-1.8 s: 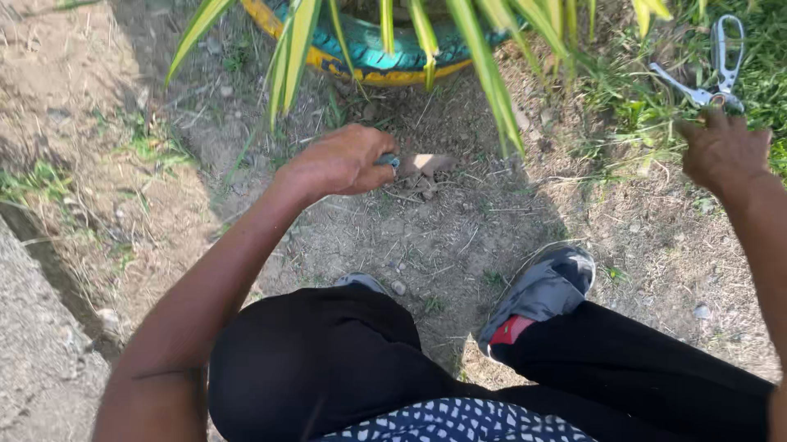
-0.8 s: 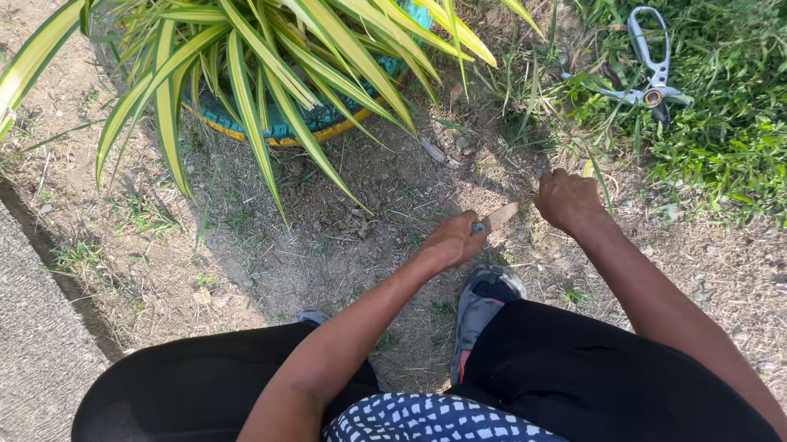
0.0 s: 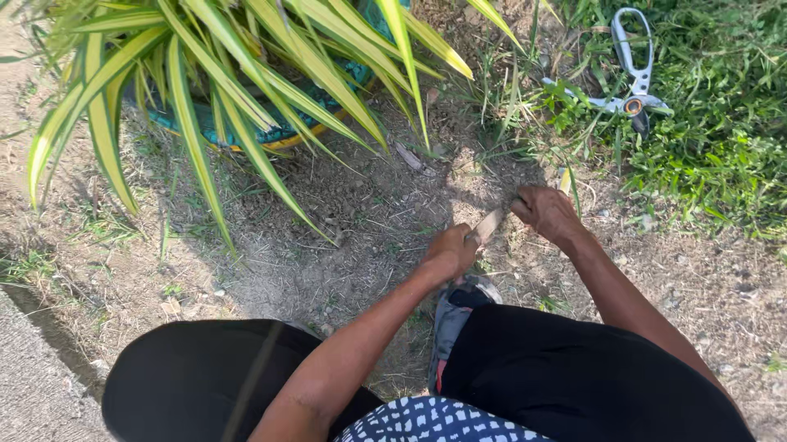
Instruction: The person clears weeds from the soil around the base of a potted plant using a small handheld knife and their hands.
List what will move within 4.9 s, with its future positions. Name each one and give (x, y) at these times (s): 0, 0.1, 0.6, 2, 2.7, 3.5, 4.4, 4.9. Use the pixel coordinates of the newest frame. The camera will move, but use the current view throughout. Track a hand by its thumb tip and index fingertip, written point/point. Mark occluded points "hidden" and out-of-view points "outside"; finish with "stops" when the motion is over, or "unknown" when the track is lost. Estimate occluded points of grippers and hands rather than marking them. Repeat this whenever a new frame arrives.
small knife with blue handle: (481, 235) (482, 242) (506, 209) (162, 311) (263, 305) (249, 293) (264, 265) (249, 268)
left hand: (477, 241)/(477, 241) (478, 246)/(477, 246) (494, 226)/(493, 226) (163, 320)/(174, 323) (253, 294)/(265, 298) (249, 301)/(252, 294) (266, 271)/(273, 274) (249, 279)/(260, 278)
right hand: (516, 205)/(528, 216) (519, 204)/(531, 215) (527, 199)/(528, 198) (319, 236)/(329, 229) (250, 256)/(244, 255) (248, 259)/(247, 254) (251, 238)/(248, 235) (246, 240)/(247, 236)

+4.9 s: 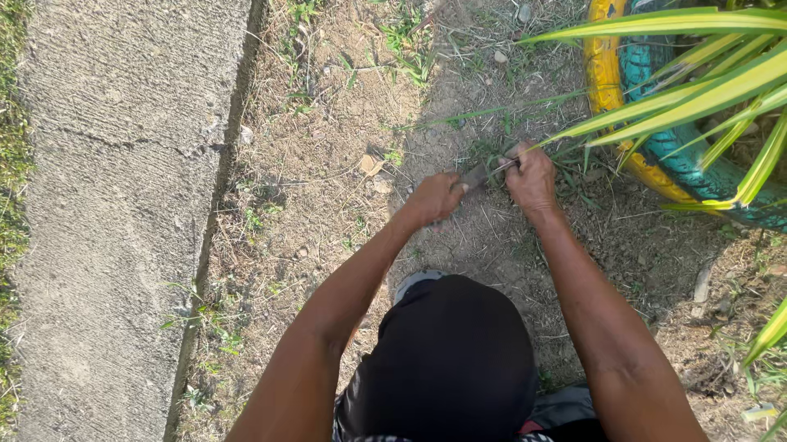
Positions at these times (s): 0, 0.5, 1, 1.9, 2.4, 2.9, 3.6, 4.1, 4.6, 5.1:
small knife with blue handle: (470, 180) (456, 192) (469, 203) (470, 204) (433, 185) (465, 164) (445, 175) (467, 186) (467, 204) (450, 177)
left hand: (464, 192)/(460, 195) (460, 192)/(449, 198) (475, 195)/(468, 196) (469, 218)/(466, 197) (433, 189)/(424, 199) (454, 190)/(447, 189) (446, 190)/(450, 179) (473, 194)/(456, 199) (467, 216)/(463, 200) (446, 195)/(439, 187)
right hand: (504, 162)/(513, 163) (520, 170)/(530, 161) (502, 159)/(497, 150) (581, 216)/(594, 193) (474, 161)/(477, 146) (477, 167)/(476, 154) (493, 189)/(491, 178) (500, 169)/(502, 161) (500, 189)/(504, 183) (537, 164)/(540, 155)

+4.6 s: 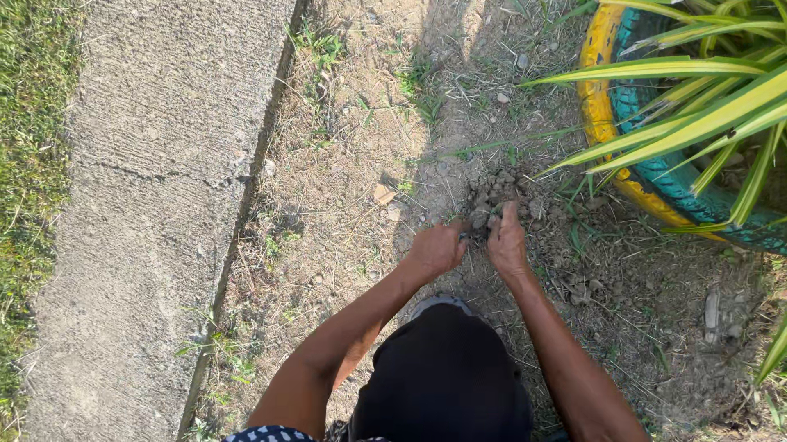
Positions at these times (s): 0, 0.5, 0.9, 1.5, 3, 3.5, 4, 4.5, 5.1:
small knife with blue handle: (464, 231) (447, 206) (470, 196) (480, 192) (421, 177) (415, 146) (423, 126) (419, 147) (427, 137)
thin grass tuft with roots: hidden hidden hidden hidden (439, 118) (434, 112) (433, 101) (442, 109) (443, 112)
left hand: (464, 242)/(460, 226) (444, 223)/(437, 215) (464, 210)/(455, 206) (465, 216)/(461, 215) (420, 181)/(420, 192) (411, 155)/(416, 152) (423, 132)/(424, 134) (414, 145)/(411, 164) (418, 141)/(421, 147)
right hand: (495, 216)/(499, 210) (529, 193)/(532, 185) (502, 180)/(510, 166) (504, 189)/(502, 183) (456, 160)/(464, 145) (438, 126)/(445, 120) (432, 115)/(436, 106) (439, 120)/(441, 117) (444, 126)/(446, 123)

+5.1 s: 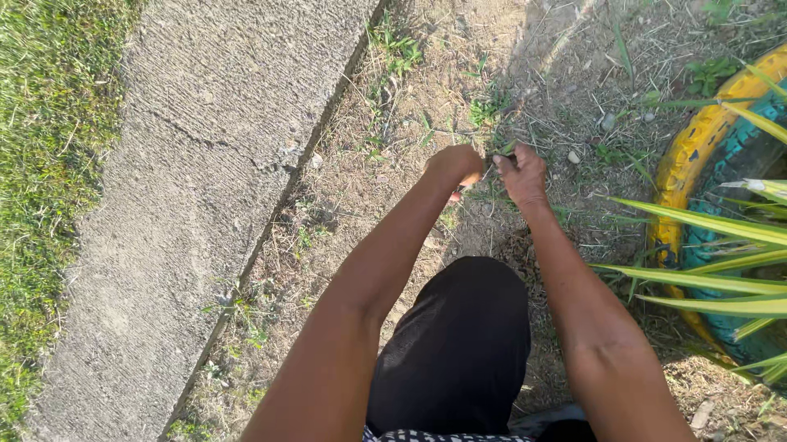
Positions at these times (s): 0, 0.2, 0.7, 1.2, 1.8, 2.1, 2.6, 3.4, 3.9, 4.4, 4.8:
small knife with blue handle: (477, 174) (498, 166) (467, 180) (472, 184) (468, 199) (469, 206) (485, 199) (468, 192) (492, 156) (487, 142) (489, 160)
thin grass tuft with roots: (502, 147) (499, 150) (504, 159) (519, 159) hidden hidden hidden hidden hidden hidden hidden
left hand: (467, 176)/(467, 181) (481, 180)/(476, 175) (465, 180)/(455, 185) (468, 195)/(458, 197) (464, 199)/(456, 212) (468, 205)/(469, 221) (486, 200)/(480, 213) (464, 202)/(464, 211) (489, 161)/(496, 171) (491, 141)/(493, 154) (492, 171)/(482, 172)
right hand: (498, 159)/(500, 157) (491, 161)/(493, 159) (499, 168)/(501, 168) (535, 174)/(537, 170) (511, 163)/(520, 145) (500, 168)/(506, 152) (499, 171)/(505, 168) (525, 167)/(527, 149) (497, 119)/(500, 93) (487, 105)/(487, 98) (511, 99)/(518, 101)

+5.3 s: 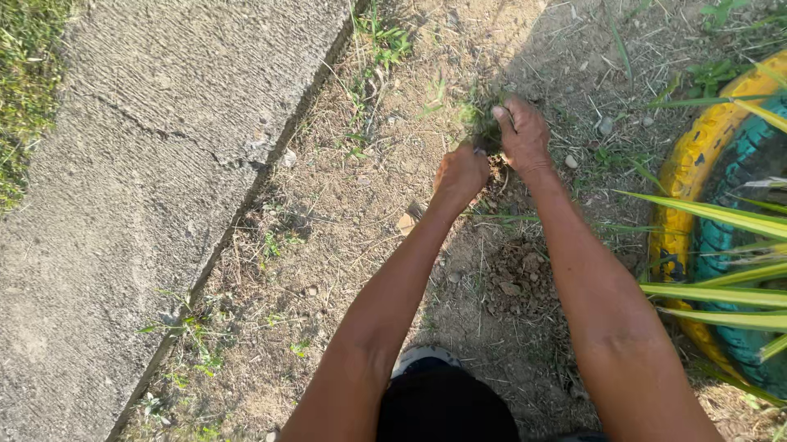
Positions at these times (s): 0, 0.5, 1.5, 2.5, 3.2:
small knife with blue handle: (477, 150) (482, 159) (485, 158) (475, 174) (496, 131)
left hand: (481, 149)/(474, 149) (478, 179)/(471, 170) (484, 162)/(473, 180) (470, 180)/(460, 185) (496, 160)/(487, 153)
right hand: (498, 103)/(511, 111) (526, 118)/(520, 122) (518, 124)/(522, 116) (520, 180)/(540, 178) (522, 139)/(525, 121)

